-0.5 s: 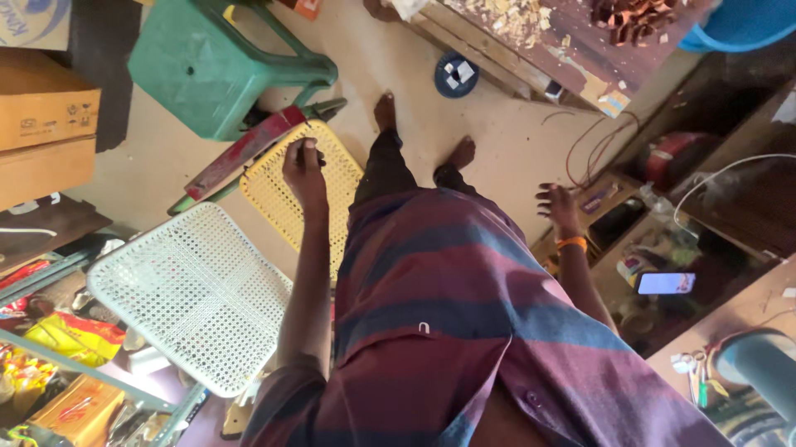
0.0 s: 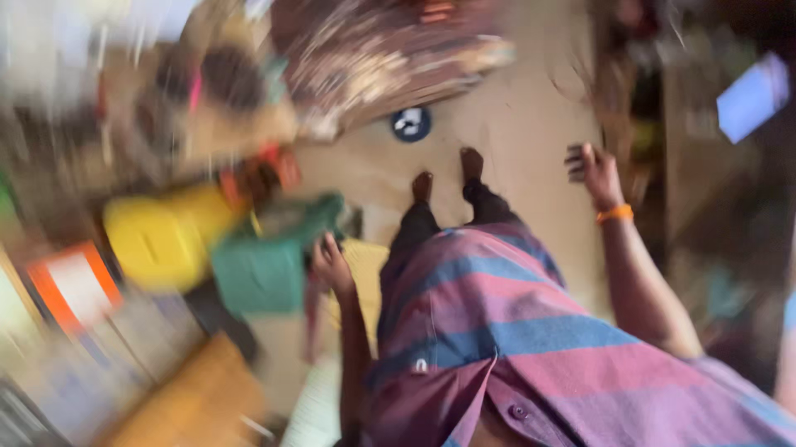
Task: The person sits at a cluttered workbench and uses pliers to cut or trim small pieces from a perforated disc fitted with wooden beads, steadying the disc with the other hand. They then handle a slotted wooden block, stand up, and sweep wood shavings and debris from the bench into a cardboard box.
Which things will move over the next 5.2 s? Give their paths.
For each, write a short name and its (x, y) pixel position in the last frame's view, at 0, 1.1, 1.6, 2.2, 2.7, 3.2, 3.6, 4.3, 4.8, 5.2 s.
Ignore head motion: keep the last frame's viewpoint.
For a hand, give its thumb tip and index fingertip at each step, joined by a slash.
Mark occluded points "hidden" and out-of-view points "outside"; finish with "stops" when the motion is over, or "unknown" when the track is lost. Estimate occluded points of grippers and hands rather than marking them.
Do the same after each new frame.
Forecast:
shallow cardboard box: hidden (491, 385) (491, 385) (489, 362) (580, 408) (601, 310) (539, 243) (459, 218) (415, 183) (399, 133)
red-handled paintbrush: hidden outside outside outside outside outside outside outside (743, 216) (634, 116)
left hand: (327, 224)/(329, 225) (686, 390)/(683, 386) (628, 358)/(629, 350) (578, 271)/(575, 262) (594, 373)/(597, 366) (533, 274)/(520, 240) (506, 268)/(475, 217) (443, 238)/(415, 242) (403, 213)/(373, 229) (383, 165)/(356, 181)
right hand: (581, 139)/(562, 146) (526, 398)/(523, 386) (486, 385)/(488, 374) (486, 371)/(481, 360) (565, 407)/(569, 400) (614, 342)/(627, 311) (578, 256)/(568, 216) outside outside (651, 146)/(650, 132)

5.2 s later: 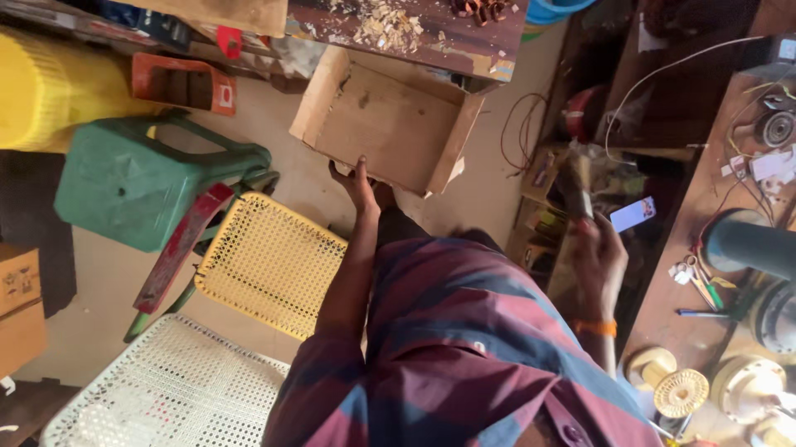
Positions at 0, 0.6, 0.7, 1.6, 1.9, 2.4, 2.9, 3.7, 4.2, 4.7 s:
shallow cardboard box: (387, 120) (378, 106) (375, 102) (369, 93) (365, 88) (366, 86) (373, 89) (369, 91) (369, 89) (363, 87)
red-handled paintbrush: (582, 196) (483, 103) (464, 97) outside outside outside (415, 6) (420, 8) (436, 31) (437, 58)
left hand: (360, 142)/(318, 147) (355, 124)/(313, 139) (355, 122)/(313, 136) (343, 99)/(303, 103) (342, 94)/(299, 96) (350, 96)/(306, 99) (348, 95)/(305, 99) (348, 94)/(300, 97) (352, 98)/(314, 95) (345, 91)/(307, 91)
right hand: (586, 225)/(586, 215) (488, 127)/(492, 104) (472, 111)/(471, 87) (429, 7)/outside outside outside (428, 6)/outside (428, 26)/outside (446, 43)/(440, 11) (445, 70)/(451, 40)

